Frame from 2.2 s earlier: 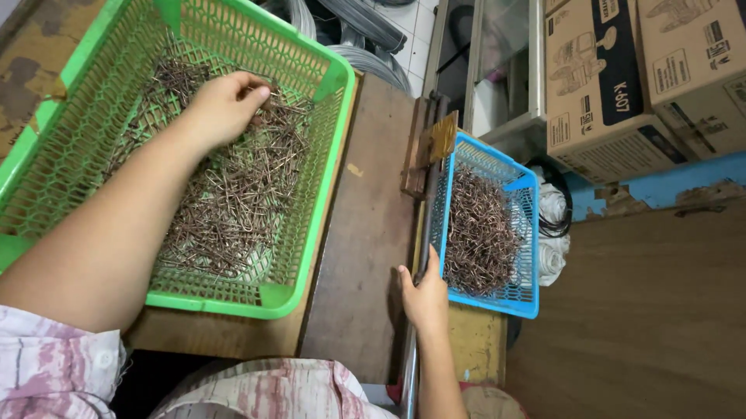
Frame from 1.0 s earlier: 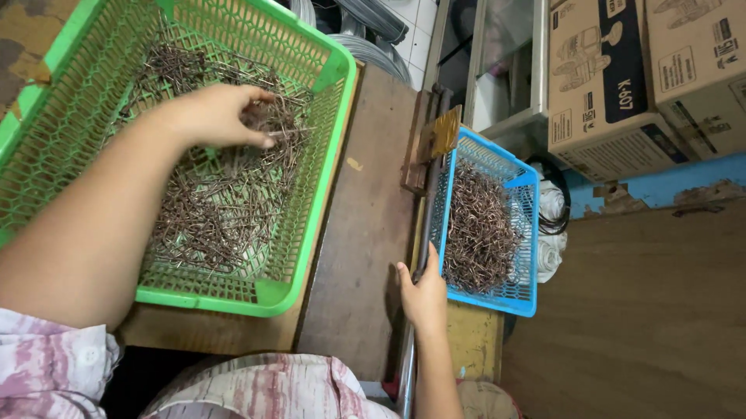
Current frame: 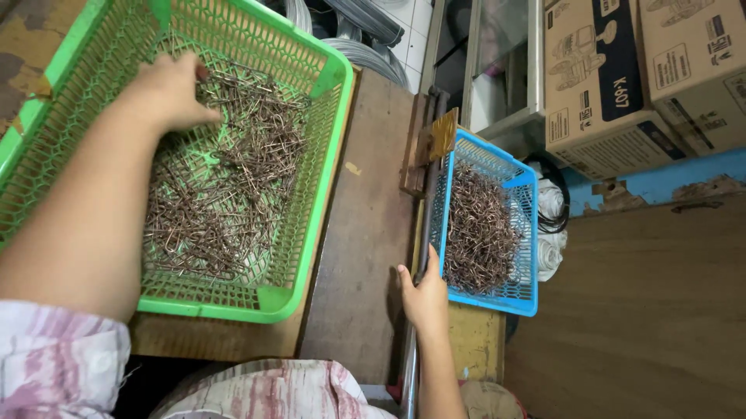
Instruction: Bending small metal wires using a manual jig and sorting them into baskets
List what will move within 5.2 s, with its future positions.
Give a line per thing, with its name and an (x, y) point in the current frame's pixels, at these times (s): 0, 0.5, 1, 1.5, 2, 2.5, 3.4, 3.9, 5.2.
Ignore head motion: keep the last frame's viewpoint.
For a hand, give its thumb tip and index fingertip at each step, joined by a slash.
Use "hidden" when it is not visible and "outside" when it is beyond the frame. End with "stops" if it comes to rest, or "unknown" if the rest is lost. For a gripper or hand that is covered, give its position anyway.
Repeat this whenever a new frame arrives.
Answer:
steel lever of bending jig: (421, 262) (421, 262) (421, 262) (421, 262) (421, 262) (421, 262) (421, 262) (423, 258) (460, 287)
small copper wire piece: hidden hidden hidden hidden hidden hidden (286, 121) (316, 121) (422, 165)
clump of copper wires: (186, 72) (191, 75) (192, 69) (199, 60) (212, 113) (239, 123) hidden hidden hidden
left hand: (221, 122)/(199, 79) (231, 96)/(209, 36) (191, 72)/(195, 74) (201, 55)/(197, 42) (216, 110)/(191, 82) (242, 147)/(237, 122) (274, 119)/(290, 117) (292, 148)/(309, 144) (402, 161)/(415, 158)
right hand: (404, 271)/(432, 247) (404, 271)/(433, 248) (405, 271)/(433, 248) (405, 271)/(433, 247) (406, 271)/(434, 247) (406, 269)/(435, 247) (402, 273)/(432, 249) (407, 279)/(439, 246) (446, 295)/(471, 251)

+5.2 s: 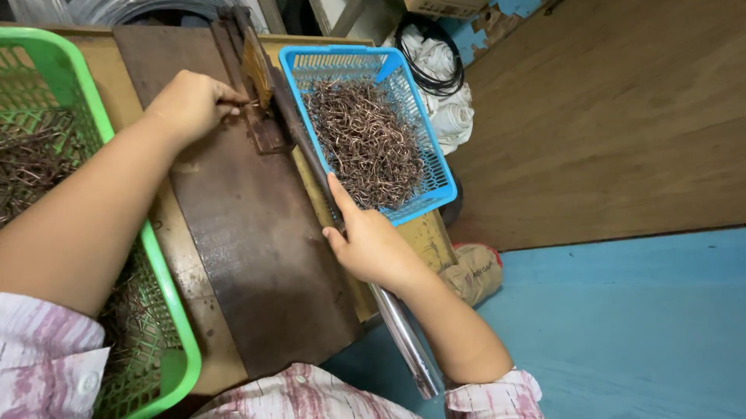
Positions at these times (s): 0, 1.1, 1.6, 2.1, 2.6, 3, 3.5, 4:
steel lever of bending jig: (343, 219) (328, 219) (329, 222) (324, 210) stops
left hand: (227, 113)/(240, 100) (242, 108)/(250, 93) (368, 187)/(376, 151) (372, 193)/(375, 155) (369, 197)/(375, 161) stops
right hand: (334, 235)/(335, 175) (325, 242)/(332, 188) (314, 240)/(330, 227) (320, 235)/(332, 234) (323, 234)/(333, 240) (322, 232)/(333, 242) (321, 233)/(331, 237) (320, 232)/(331, 235)

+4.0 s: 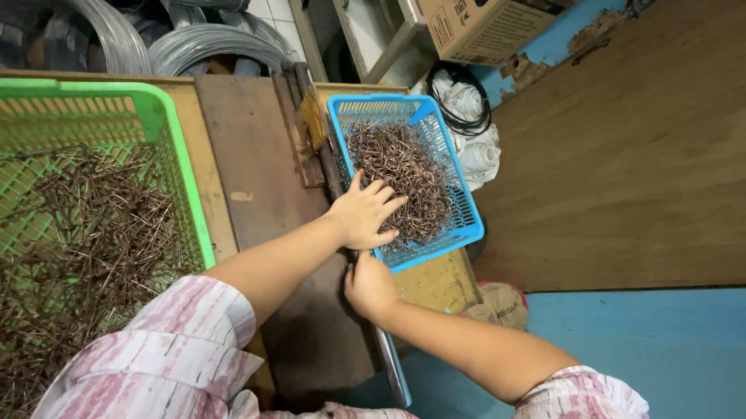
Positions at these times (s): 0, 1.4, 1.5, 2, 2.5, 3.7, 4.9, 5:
small copper wire piece: hidden (297, 138) (295, 138) (296, 138) (302, 138) (309, 176) hidden hidden
left hand: (394, 233)/(401, 200) (287, 133)/(281, 134) (287, 134)/(279, 134) (285, 134)/(280, 135) (289, 138)/(287, 135) (280, 204)/(289, 197) (309, 188)/(257, 103) (298, 204)/(248, 126)
right hand: (350, 265)/(359, 268) (343, 265)/(352, 217) (342, 265)/(351, 217) (354, 259)/(373, 196) (338, 264)/(359, 217) (340, 267)/(359, 221) (343, 268)/(357, 227) (342, 269)/(358, 227)

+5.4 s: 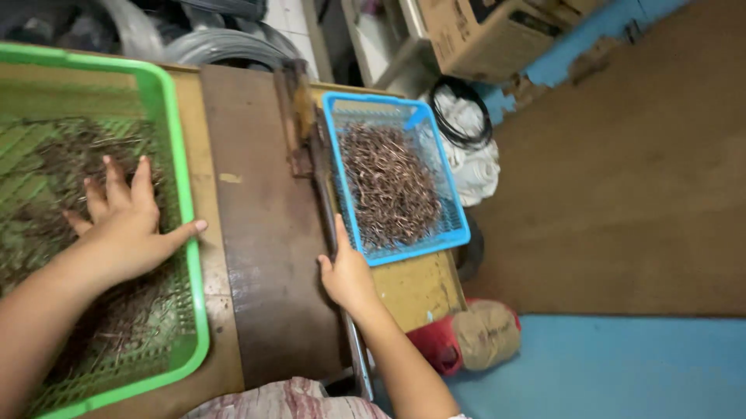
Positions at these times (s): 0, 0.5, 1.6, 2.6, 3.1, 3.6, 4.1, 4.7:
handful of tangled copper wires: hidden hidden (107, 180) (94, 187) (89, 195) (90, 191) hidden hidden
left hand: (200, 224)/(140, 161) (176, 245)/(117, 165) (145, 225)/(131, 189) (80, 166)/(94, 172) (86, 176)/(87, 159) (105, 178)/(107, 172) (120, 194)/(118, 162) (115, 199)/(113, 190)
right hand: (326, 262)/(342, 216) (329, 254)/(342, 209) (342, 253)/(349, 208) (336, 253)/(345, 213) stops

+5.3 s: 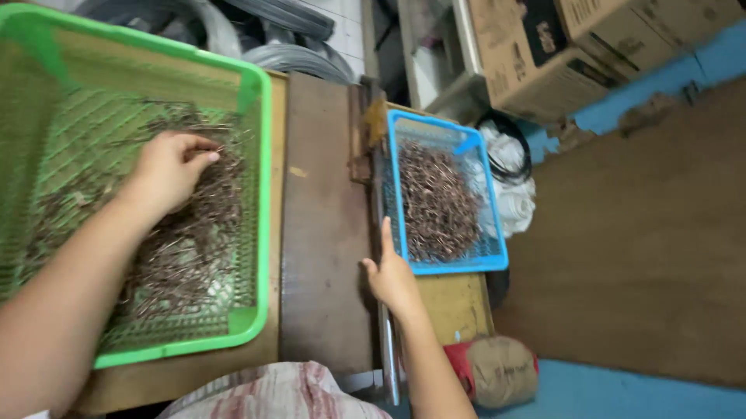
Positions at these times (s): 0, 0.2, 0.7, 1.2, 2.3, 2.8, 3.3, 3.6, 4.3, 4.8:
steel lever of bending jig: (382, 247) (381, 244) (403, 248) (406, 238) (402, 239) (401, 238) (395, 243) (394, 241) (390, 247) (390, 246)
small copper wire piece: (231, 147) (278, 149) (332, 145) (340, 141) (367, 143) (367, 143) (367, 139) (367, 139) hidden hidden
left hand: (210, 159)/(210, 151) (249, 159)/(251, 149) (321, 148)/(327, 140) (323, 141)/(322, 134) (351, 143)/(358, 139) (353, 144)/(359, 140) (417, 192)/(427, 166) (433, 232)/(438, 205) (429, 231)/(432, 207) (425, 235)/(430, 211)
right hand: (369, 265)/(392, 220) (367, 268)/(388, 222) (381, 263)/(398, 216) (382, 263)/(397, 215) (382, 268)/(400, 221) (381, 267)/(400, 221) (376, 266)/(400, 230) (370, 259)/(384, 256) (372, 258)/(383, 257) (371, 260)/(379, 265)

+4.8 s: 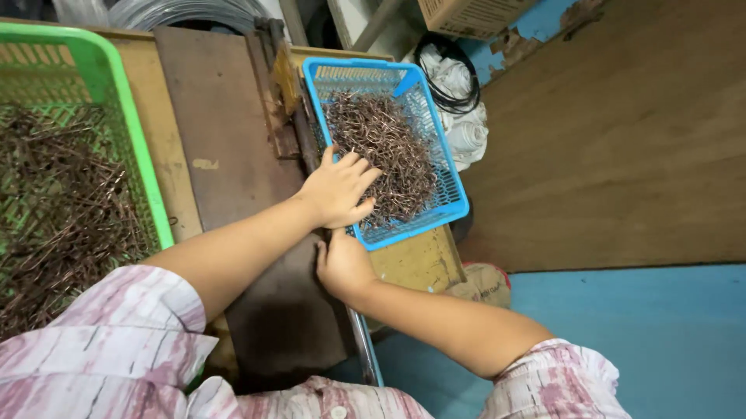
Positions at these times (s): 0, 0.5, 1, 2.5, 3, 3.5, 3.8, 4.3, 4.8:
left hand: (371, 203)/(371, 175) (374, 207)/(373, 175) (276, 93)/(280, 80) (272, 162)/(269, 155) (286, 171)/(283, 164) (196, 199)/(183, 207) (293, 148)/(250, 46) (239, 209)/(201, 131) (160, 232)/(71, 194)
right hand: (320, 244)/(331, 245) (320, 245)/(332, 244) (324, 253)/(332, 202) (329, 255)/(344, 194) (323, 259)/(338, 211) (325, 256)/(340, 209) (327, 257)/(340, 209) (325, 259)/(337, 210) (333, 246)/(342, 201)

